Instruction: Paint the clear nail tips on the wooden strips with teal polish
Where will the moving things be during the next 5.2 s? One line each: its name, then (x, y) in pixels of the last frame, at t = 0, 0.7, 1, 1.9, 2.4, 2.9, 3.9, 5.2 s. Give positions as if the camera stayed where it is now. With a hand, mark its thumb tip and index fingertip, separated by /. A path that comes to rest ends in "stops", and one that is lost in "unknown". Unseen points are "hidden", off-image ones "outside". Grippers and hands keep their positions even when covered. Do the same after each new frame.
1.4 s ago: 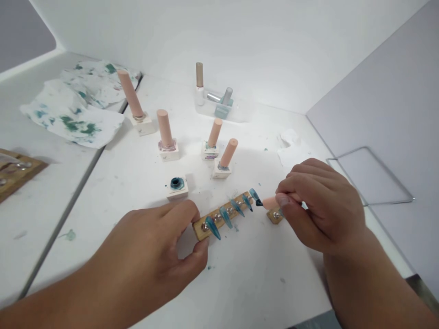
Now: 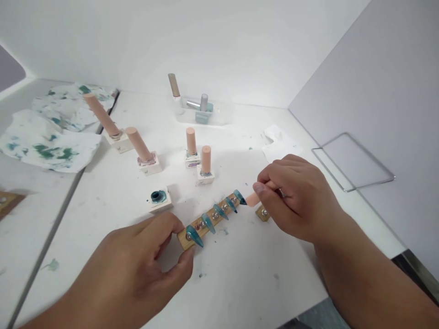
nail polish brush with peach cap: (254, 198) (255, 197) (257, 187) (261, 230) (222, 252) (222, 250) (232, 257) (233, 252)
left hand: (185, 247)/(173, 252) (184, 247)/(171, 252) (183, 248)/(171, 251) (185, 246)/(178, 245) (190, 250)/(184, 251) (193, 247)/(183, 250) stops
right hand: (260, 185)/(266, 196) (260, 182)/(267, 194) (266, 177)/(270, 187) (283, 230)/(276, 226) (249, 272)/(232, 259) (242, 264)/(230, 260) (251, 264)/(241, 267) (254, 247)/(240, 258)

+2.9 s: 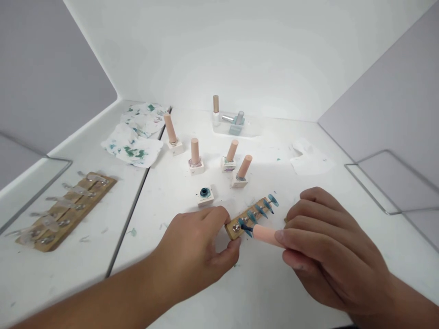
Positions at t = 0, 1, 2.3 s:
nail polish brush with peach cap: (268, 236) (277, 242) (277, 240)
right hand: (286, 249)/(277, 243) (294, 250)/(285, 250) (295, 239)/(284, 244)

